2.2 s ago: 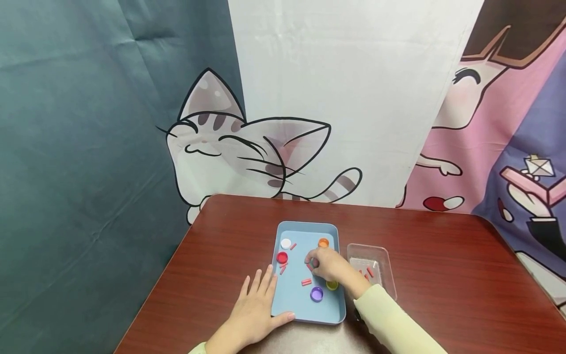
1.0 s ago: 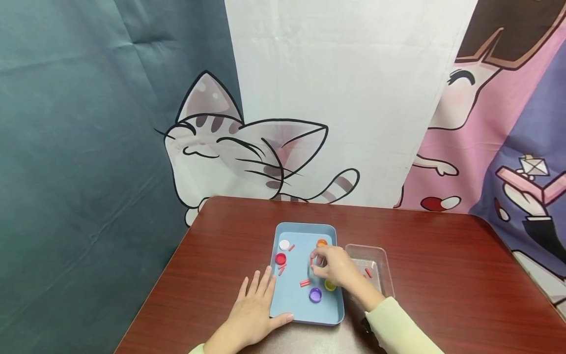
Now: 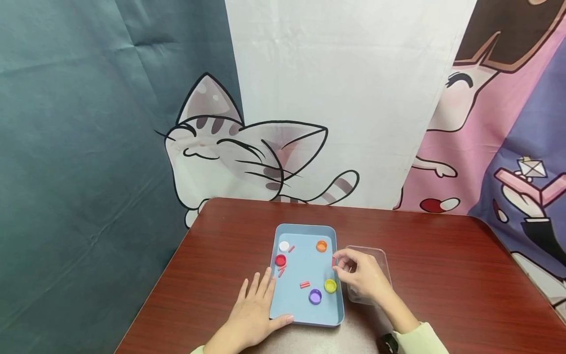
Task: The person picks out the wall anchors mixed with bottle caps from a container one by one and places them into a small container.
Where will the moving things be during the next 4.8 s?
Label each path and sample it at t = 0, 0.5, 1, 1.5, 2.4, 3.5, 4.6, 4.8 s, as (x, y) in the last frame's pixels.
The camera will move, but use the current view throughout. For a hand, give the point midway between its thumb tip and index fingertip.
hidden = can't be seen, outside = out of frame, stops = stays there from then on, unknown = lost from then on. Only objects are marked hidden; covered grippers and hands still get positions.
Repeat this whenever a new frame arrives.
small red wall anchor: (333, 262) (351, 262) (367, 262) (378, 264) (371, 266) stops
right hand: (335, 267) (352, 267) (369, 268) (380, 270) (384, 268) (341, 268) (303, 251) (298, 248)

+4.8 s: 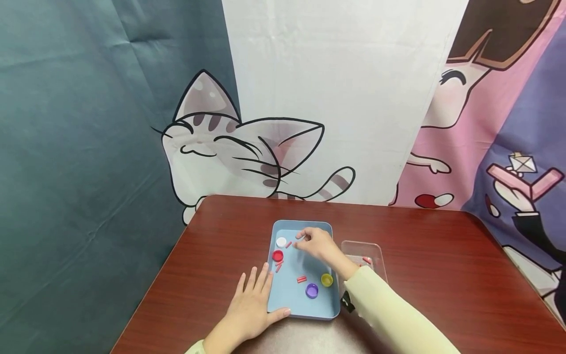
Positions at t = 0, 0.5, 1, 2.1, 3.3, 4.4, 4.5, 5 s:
small red wall anchor: (288, 245) (288, 245) (288, 246) (288, 245) (300, 245) (336, 252) (340, 252) (358, 257)
right hand: (295, 244) (290, 243) (288, 250) (289, 251) (300, 251) (338, 258) (341, 259) (359, 263)

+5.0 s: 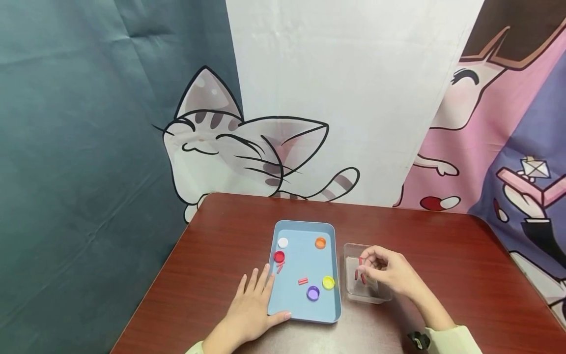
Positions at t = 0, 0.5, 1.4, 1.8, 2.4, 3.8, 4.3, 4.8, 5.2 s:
small red wall anchor: (361, 262) (364, 260) (347, 265) (347, 265) (347, 265) (347, 265) (347, 265) (347, 265) hidden
right hand: (362, 268) (365, 266) (354, 255) (339, 258) (323, 263) (303, 276) (303, 278) (299, 274) (299, 273)

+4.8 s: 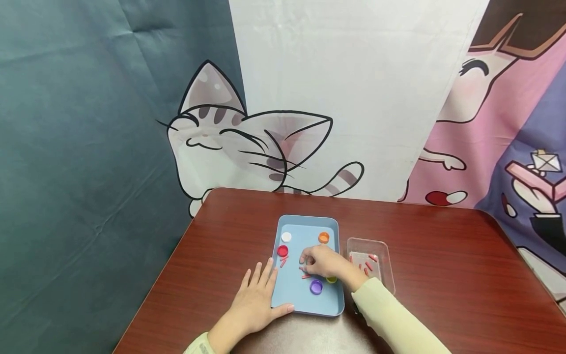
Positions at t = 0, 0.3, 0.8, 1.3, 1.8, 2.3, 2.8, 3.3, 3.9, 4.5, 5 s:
small red wall anchor: (302, 269) (303, 270) (303, 269) (302, 270) (303, 271) (303, 270) (302, 271) (302, 272) (302, 267) (303, 264) (312, 257)
right hand: (303, 269) (303, 268) (302, 271) (302, 273) (303, 275) (303, 272) (303, 273) (302, 275) (302, 269) (302, 267) (312, 262)

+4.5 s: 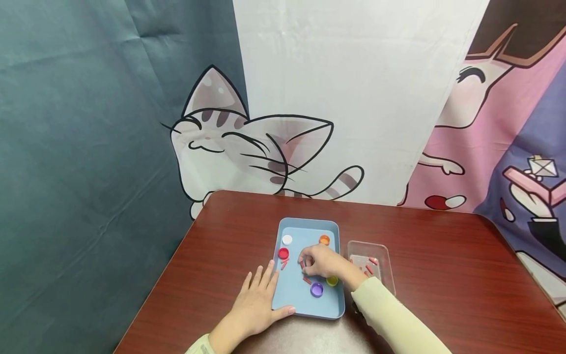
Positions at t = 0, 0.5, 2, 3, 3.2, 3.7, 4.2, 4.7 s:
small red wall anchor: (303, 265) (313, 259) (366, 260) (384, 260) (384, 260) hidden hidden hidden
right hand: (303, 269) (313, 264) (367, 264) (384, 265) (385, 264) (370, 261) (349, 259) (334, 261)

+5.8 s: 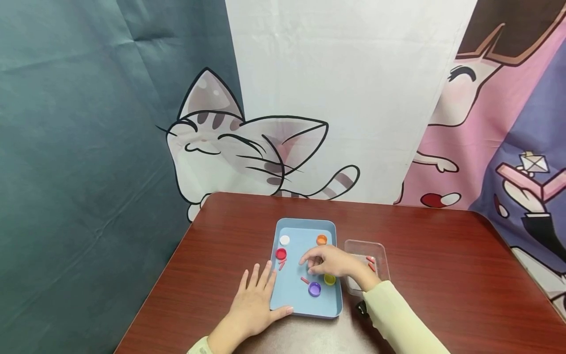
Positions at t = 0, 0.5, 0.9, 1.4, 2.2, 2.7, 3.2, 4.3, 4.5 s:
small red wall anchor: (304, 280) (304, 280) (304, 280) (305, 280) (300, 273) (300, 273) (300, 271) (301, 267) (304, 262)
right hand: (305, 271) (303, 280) (304, 281) (305, 283) (299, 270) (300, 276) (300, 276) (302, 272) (305, 268)

